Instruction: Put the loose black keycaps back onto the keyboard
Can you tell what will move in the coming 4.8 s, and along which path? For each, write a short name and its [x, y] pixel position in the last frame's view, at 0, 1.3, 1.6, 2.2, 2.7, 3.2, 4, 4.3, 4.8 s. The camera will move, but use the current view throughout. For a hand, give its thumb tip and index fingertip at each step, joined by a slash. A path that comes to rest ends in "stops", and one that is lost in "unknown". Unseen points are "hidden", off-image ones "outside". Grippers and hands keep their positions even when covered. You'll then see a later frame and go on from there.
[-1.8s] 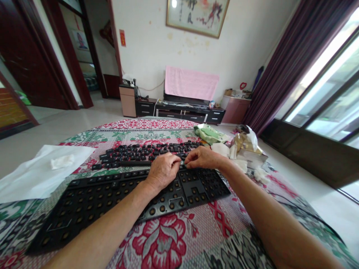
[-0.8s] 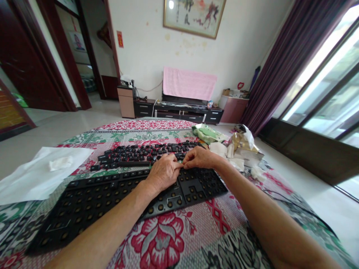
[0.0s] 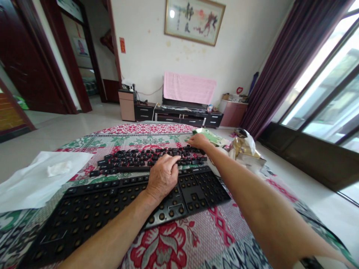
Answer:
left hand: [176, 165]/[181, 158] [176, 168]/[182, 165] [176, 168]/[182, 166] [176, 169]/[182, 167] stops
right hand: [188, 143]/[189, 143] [193, 172]/[188, 171] [191, 173]/[188, 172] [194, 171]/[187, 171] [194, 171]/[188, 172] [194, 172]/[188, 173] [197, 168]/[189, 171] [197, 171]/[189, 171] [193, 173]/[189, 173]

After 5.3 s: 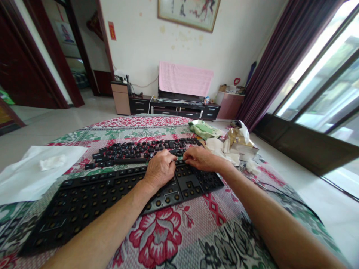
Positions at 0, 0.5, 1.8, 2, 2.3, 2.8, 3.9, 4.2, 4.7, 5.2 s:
left hand: [173, 161]/[178, 160] [173, 161]/[177, 161] [167, 166]/[169, 162] stops
right hand: [189, 161]/[185, 163] [189, 161]/[185, 162] [202, 149]/[195, 147] [201, 150]/[194, 148] [199, 152]/[192, 150] [198, 152]/[191, 151] [197, 152]/[190, 152] [197, 153]/[190, 152] [196, 155]/[189, 155] [217, 156]/[212, 157]

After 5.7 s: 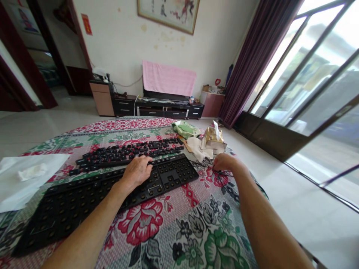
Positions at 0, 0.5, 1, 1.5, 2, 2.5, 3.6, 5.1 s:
wire keycap puller with black handle: [216, 167] [215, 149] [182, 151] [178, 164] [168, 168] [165, 167] [173, 149] [170, 148]
left hand: [151, 165]/[153, 161] [151, 165]/[153, 162] [151, 165]/[153, 160] [151, 161]/[153, 153] [154, 150]/[155, 147] [154, 148]/[155, 144] [156, 163]/[161, 161] [158, 162]/[161, 158]
right hand: [217, 168]/[217, 170] [217, 150]/[215, 151] [177, 142]/[176, 142] [169, 158]/[174, 162] [163, 159]/[157, 162] [164, 165]/[160, 170] [171, 153]/[168, 152] [168, 151]/[167, 152]

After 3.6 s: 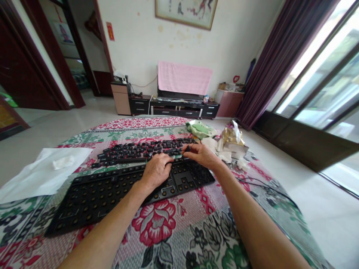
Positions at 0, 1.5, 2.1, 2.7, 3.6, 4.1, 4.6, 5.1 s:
wire keycap puller with black handle: [188, 150] [185, 149] [187, 138] [219, 154] stops
black keycap: hidden hidden [169, 159] [173, 157] [171, 155] [168, 153] [178, 151] [181, 159]
left hand: [170, 164]/[174, 162] [171, 163]/[174, 158] [171, 157]/[171, 154] [174, 158]/[175, 155] [169, 154]/[172, 145] [166, 153]/[170, 145] [172, 155]/[173, 150] [169, 156]/[171, 153]
right hand: [185, 154]/[182, 152] [182, 151]/[181, 153] [183, 142]/[180, 140] [219, 160]/[224, 163] [172, 160]/[169, 156] [170, 157]/[168, 152] [183, 154]/[181, 152] [184, 160]/[181, 159]

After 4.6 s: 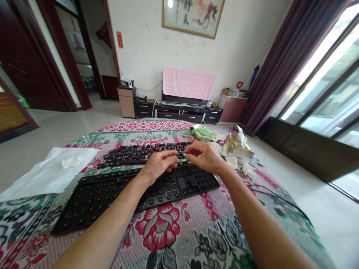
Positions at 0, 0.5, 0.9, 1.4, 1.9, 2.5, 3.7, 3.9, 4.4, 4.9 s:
black keycap: [183, 155] [186, 163] stops
left hand: [177, 158]/[178, 153] [174, 159]/[176, 157] [176, 163]/[180, 161] [177, 164]/[181, 162] [177, 164]/[180, 163] [177, 164]/[180, 163] [176, 165]/[179, 163] [173, 161]/[176, 160] [166, 161]/[169, 160] [166, 162]/[169, 161]
right hand: [189, 157]/[186, 156] [188, 164]/[185, 163] [189, 164]/[186, 164] [188, 164]/[185, 165] [186, 162]/[187, 164] [186, 162]/[188, 165] [186, 162]/[185, 164] stops

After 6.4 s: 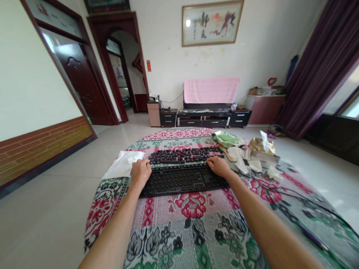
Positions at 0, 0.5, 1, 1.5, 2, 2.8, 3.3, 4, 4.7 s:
black keycap: hidden hidden hidden hidden [158, 150] [154, 148] [151, 149] [144, 149] [150, 151]
left hand: [149, 163]/[150, 162] [144, 165]/[147, 163] [147, 159]/[150, 158] [143, 152]/[145, 151] [142, 151]/[144, 150] [145, 150]/[147, 148] [147, 149]/[149, 147] [143, 149]/[143, 147] [150, 152]/[150, 147]
right hand: [209, 161]/[206, 163] [210, 162]/[207, 163] [213, 161]/[211, 162] [165, 151]/[165, 151] [160, 149]/[159, 149] [156, 146]/[157, 149] [153, 147]/[152, 149] [159, 152]/[156, 152] [150, 149]/[150, 153]

